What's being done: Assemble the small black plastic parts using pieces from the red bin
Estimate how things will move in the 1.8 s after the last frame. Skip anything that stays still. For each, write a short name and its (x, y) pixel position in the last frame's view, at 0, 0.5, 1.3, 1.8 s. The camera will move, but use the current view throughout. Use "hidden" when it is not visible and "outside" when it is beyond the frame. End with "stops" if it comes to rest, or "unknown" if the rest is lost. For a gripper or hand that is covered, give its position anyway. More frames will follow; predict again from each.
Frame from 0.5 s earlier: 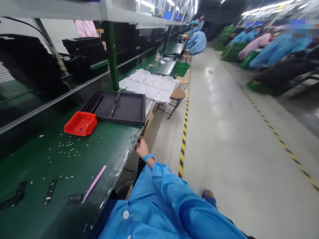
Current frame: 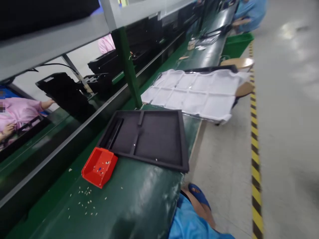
pink plastic stick: outside outside outside (82, 218)
small red parts bin: (100, 167) (100, 167) (100, 167) (103, 187)

